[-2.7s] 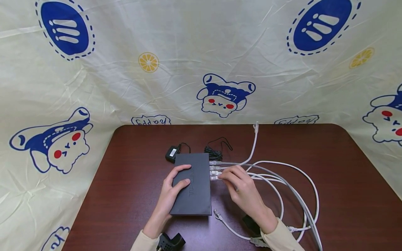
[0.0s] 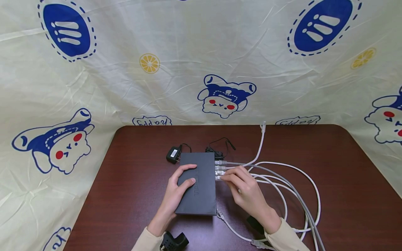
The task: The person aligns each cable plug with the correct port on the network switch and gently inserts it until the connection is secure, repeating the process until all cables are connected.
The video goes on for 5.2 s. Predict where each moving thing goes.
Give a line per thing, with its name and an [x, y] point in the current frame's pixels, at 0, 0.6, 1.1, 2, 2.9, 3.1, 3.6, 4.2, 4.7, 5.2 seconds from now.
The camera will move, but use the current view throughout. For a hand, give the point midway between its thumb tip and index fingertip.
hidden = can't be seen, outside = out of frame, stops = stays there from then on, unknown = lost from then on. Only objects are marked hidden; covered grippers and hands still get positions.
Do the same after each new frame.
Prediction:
right hand: [230, 178] [233, 180] [238, 182] [247, 188] [244, 195] [243, 196] [242, 197] [243, 197] [241, 199] [240, 198]

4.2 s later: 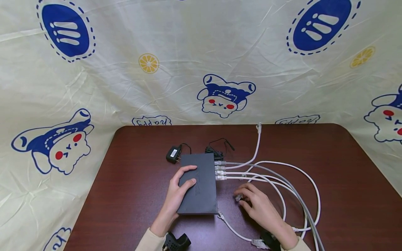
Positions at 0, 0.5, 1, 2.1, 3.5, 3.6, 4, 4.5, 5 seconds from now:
right hand: [243, 196] [241, 198] [240, 197] [236, 192] [233, 185] stops

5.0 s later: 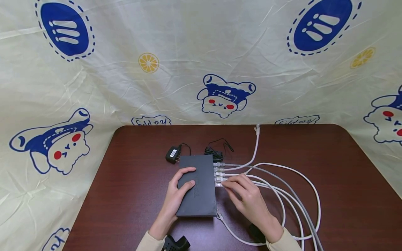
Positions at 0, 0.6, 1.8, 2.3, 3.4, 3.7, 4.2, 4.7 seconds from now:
dark gray network switch: [197, 185] [196, 186] [196, 186] [196, 188] [192, 189] stops
white ethernet cable: [284, 211] [283, 212] [283, 214] [283, 216] [275, 236] stops
left hand: [202, 173] [203, 174] [204, 174] [203, 177] [199, 178] stops
right hand: [230, 184] [230, 184] [228, 186] [226, 187] [235, 184] [240, 182] [250, 179] [257, 174]

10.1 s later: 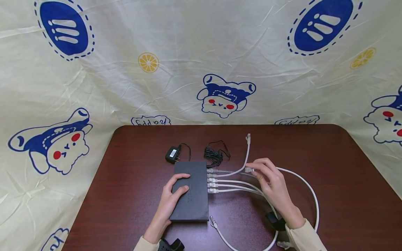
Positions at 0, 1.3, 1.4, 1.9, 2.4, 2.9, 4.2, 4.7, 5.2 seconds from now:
dark gray network switch: [190, 191] [193, 187] [193, 187] [193, 186] [193, 186] [194, 185] [198, 184] stops
left hand: [197, 180] [199, 176] [199, 176] [199, 175] [199, 174] [200, 174] [203, 174] [206, 175] [207, 174]
right hand: [256, 168] [243, 176] [242, 177] [236, 182] [230, 186] [228, 187] [228, 186] [229, 187] [232, 188]

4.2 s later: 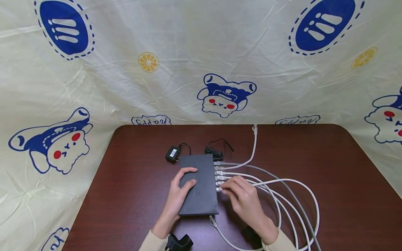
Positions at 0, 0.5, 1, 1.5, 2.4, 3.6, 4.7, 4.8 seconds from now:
dark gray network switch: [198, 184] [200, 185] [201, 185] [202, 184] [205, 184] stops
right hand: [228, 186] [229, 187] [232, 188] [232, 186] [227, 195] [227, 195] [226, 192] [225, 192]

